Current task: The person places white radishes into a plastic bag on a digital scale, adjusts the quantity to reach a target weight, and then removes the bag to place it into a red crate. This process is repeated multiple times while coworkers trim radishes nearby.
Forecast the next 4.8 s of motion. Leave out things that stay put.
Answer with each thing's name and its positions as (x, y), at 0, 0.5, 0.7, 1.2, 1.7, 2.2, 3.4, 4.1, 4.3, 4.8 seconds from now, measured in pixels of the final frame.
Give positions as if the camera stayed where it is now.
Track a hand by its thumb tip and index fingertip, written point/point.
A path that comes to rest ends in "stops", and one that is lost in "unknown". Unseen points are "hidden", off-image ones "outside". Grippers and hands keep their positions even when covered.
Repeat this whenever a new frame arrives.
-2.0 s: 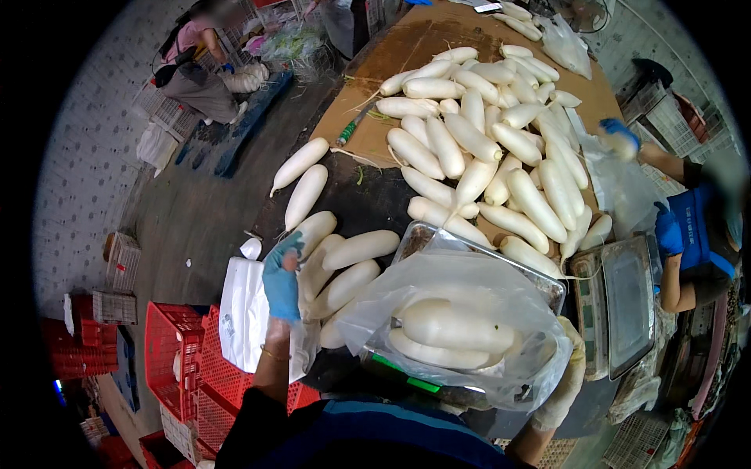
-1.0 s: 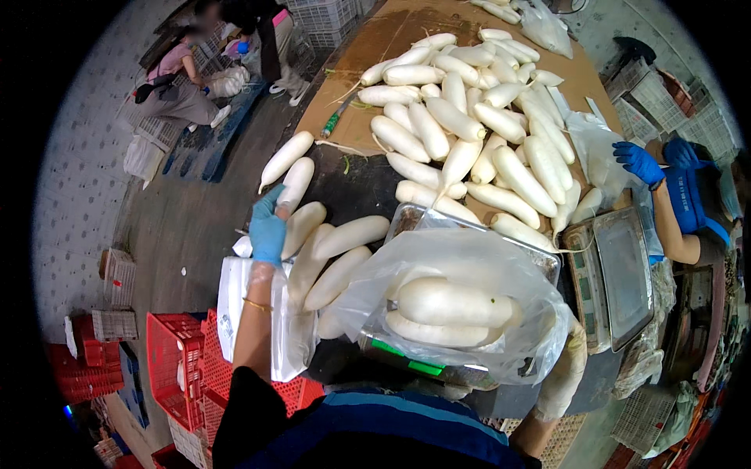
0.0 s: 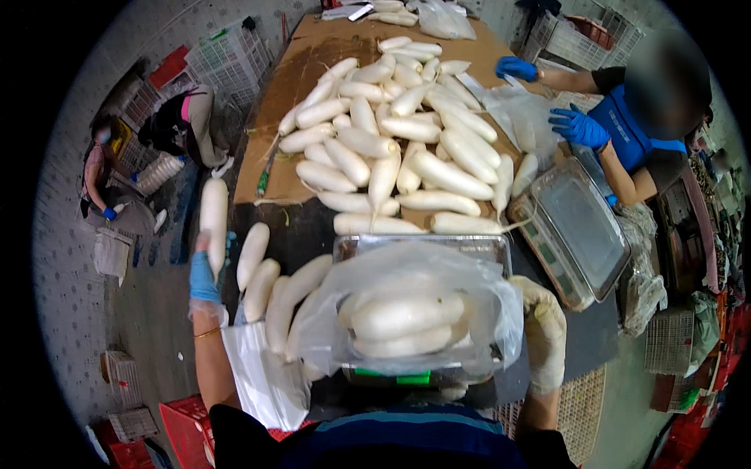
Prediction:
long white radish: (214, 220) (377, 332) (388, 274) (381, 263) stops
thick white radish: (406, 314) (406, 314) (406, 314) (406, 314) (393, 316) (398, 299) (288, 326) (301, 330) stops
left hand: (205, 231)/(223, 231) (355, 369)/(337, 310) (379, 301)/(375, 256) (349, 275)/(358, 252) (374, 334)/(360, 285) (397, 327)/(386, 271) (285, 355)/(267, 338) (246, 278)/(235, 254) (250, 269)/(239, 247) (250, 288)/(240, 262)
right hand: (546, 307)/(518, 285) (490, 367)/(520, 290) (487, 350)/(509, 291) (512, 324)/(516, 286) (496, 349)/(521, 298) (442, 350)/(483, 295) (490, 322)/(500, 294) (487, 314)/(495, 290) (479, 313)/(487, 288) (466, 315)/(474, 285)

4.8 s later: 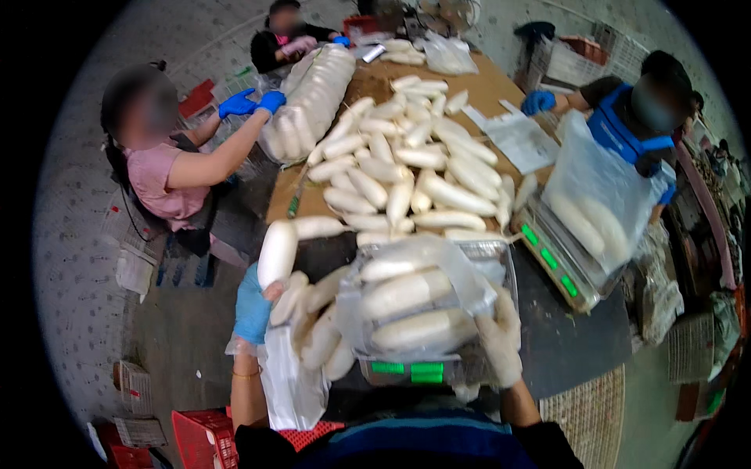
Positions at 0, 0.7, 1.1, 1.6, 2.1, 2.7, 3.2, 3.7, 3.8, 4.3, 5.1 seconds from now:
translucent plastic bag of radishes: (413, 299) (418, 304) (418, 304) (424, 300) (445, 318) (418, 323) (423, 313) (442, 326) (445, 335) (450, 342) (446, 313)
short white radish: (277, 257) (412, 305) (412, 305) (418, 308) hidden hidden hidden hidden hidden hidden hidden
left hand: (282, 283)/(274, 263) (341, 310)/(330, 280) (326, 306)/(310, 291) (324, 283)/(337, 273) (296, 279)/(335, 253) (296, 314)/(340, 284) (260, 348)/(308, 306) (293, 307)/(347, 284) (310, 298)/(362, 282) (328, 317)/(398, 311) (370, 291)/(383, 306)
right hand: (473, 308)/(480, 281) (506, 330)/(524, 289) (495, 331)/(524, 277) (506, 288)/(494, 281) (602, 298)/(556, 278) (430, 333)/(415, 306) (365, 308)/(358, 298) (404, 306)/(396, 286) (418, 329)/(406, 286) (399, 332)/(378, 307) (449, 318)/(441, 310)

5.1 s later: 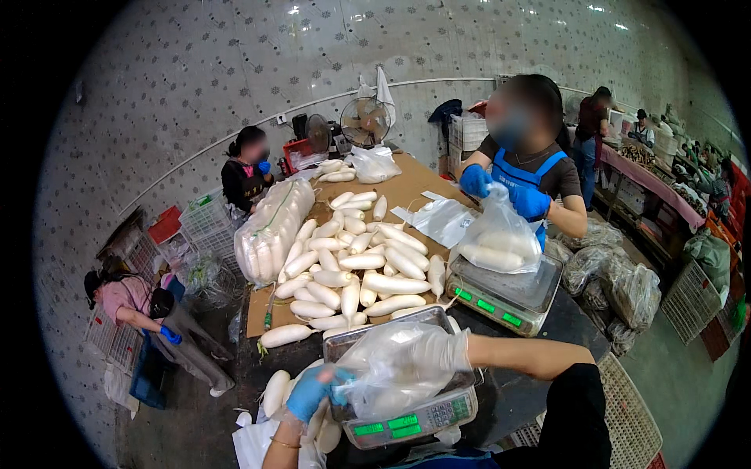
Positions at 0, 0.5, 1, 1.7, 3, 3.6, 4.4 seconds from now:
translucent plastic bag of radishes: (393, 369) (377, 369) (391, 367) (405, 362) (393, 365) (388, 363) outside
left hand: (330, 366)/(346, 379) (375, 408)/(371, 413) (300, 339)/(321, 338) (343, 391)/(360, 379) (318, 344)/(339, 350) (279, 405)/(303, 406) (457, 452)/(453, 440)
right hand: (395, 371)/(390, 369) (403, 357)/(399, 357) (395, 392)/(386, 394) (362, 357)/(353, 374) (397, 416)/(395, 412) (346, 382)/(350, 371) (561, 467)/(560, 456)

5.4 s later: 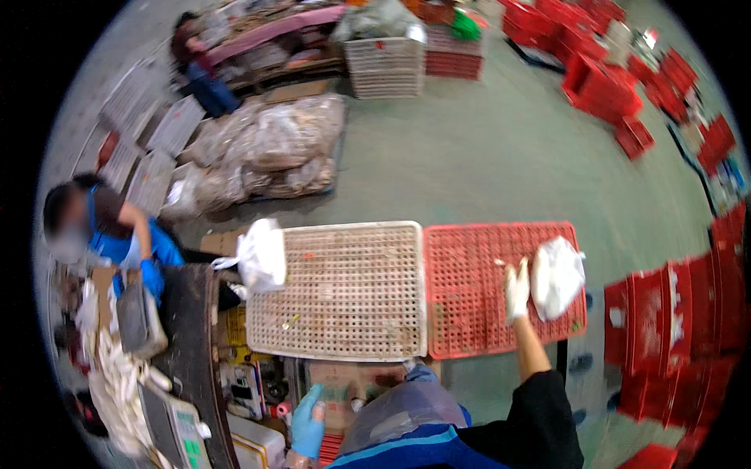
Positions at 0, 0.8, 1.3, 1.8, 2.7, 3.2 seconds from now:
left hand: (322, 406)/(313, 388) (285, 461)/(285, 454) outside outside outside outside
right hand: (508, 268)/(523, 255) (234, 465)/(236, 462) (208, 437)/(220, 440) (208, 449)/(217, 450) outside outside

